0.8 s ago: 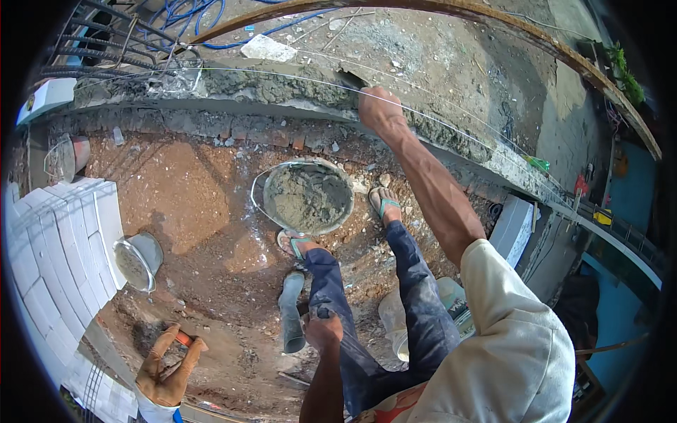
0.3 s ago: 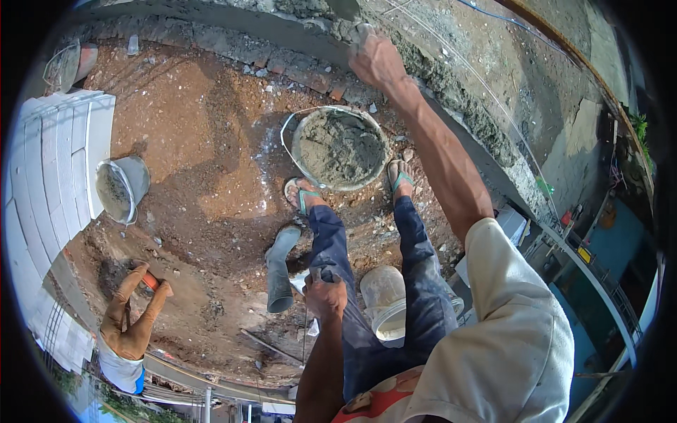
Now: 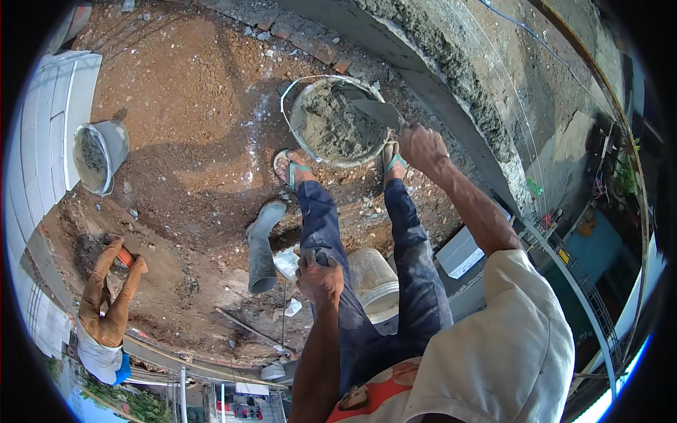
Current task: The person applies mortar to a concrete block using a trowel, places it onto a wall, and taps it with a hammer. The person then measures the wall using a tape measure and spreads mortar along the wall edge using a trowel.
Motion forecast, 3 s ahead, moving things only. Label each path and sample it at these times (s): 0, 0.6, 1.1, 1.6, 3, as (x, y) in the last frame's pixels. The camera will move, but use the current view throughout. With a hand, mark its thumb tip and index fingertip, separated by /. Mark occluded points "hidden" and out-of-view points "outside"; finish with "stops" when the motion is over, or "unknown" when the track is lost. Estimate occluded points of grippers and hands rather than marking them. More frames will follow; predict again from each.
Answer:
steel mortar trowel: (382, 114) (354, 132) (329, 145) (325, 143) (486, 204)
left hand: (331, 262)/(313, 254) (334, 262)/(317, 252) (333, 270)/(315, 260) (339, 268)/(323, 257) (350, 267)/(331, 258)
right hand: (403, 142)/(407, 137) (360, 151)/(368, 151) (339, 159)/(345, 158) (340, 158)/(342, 154) (480, 226)/(484, 222)

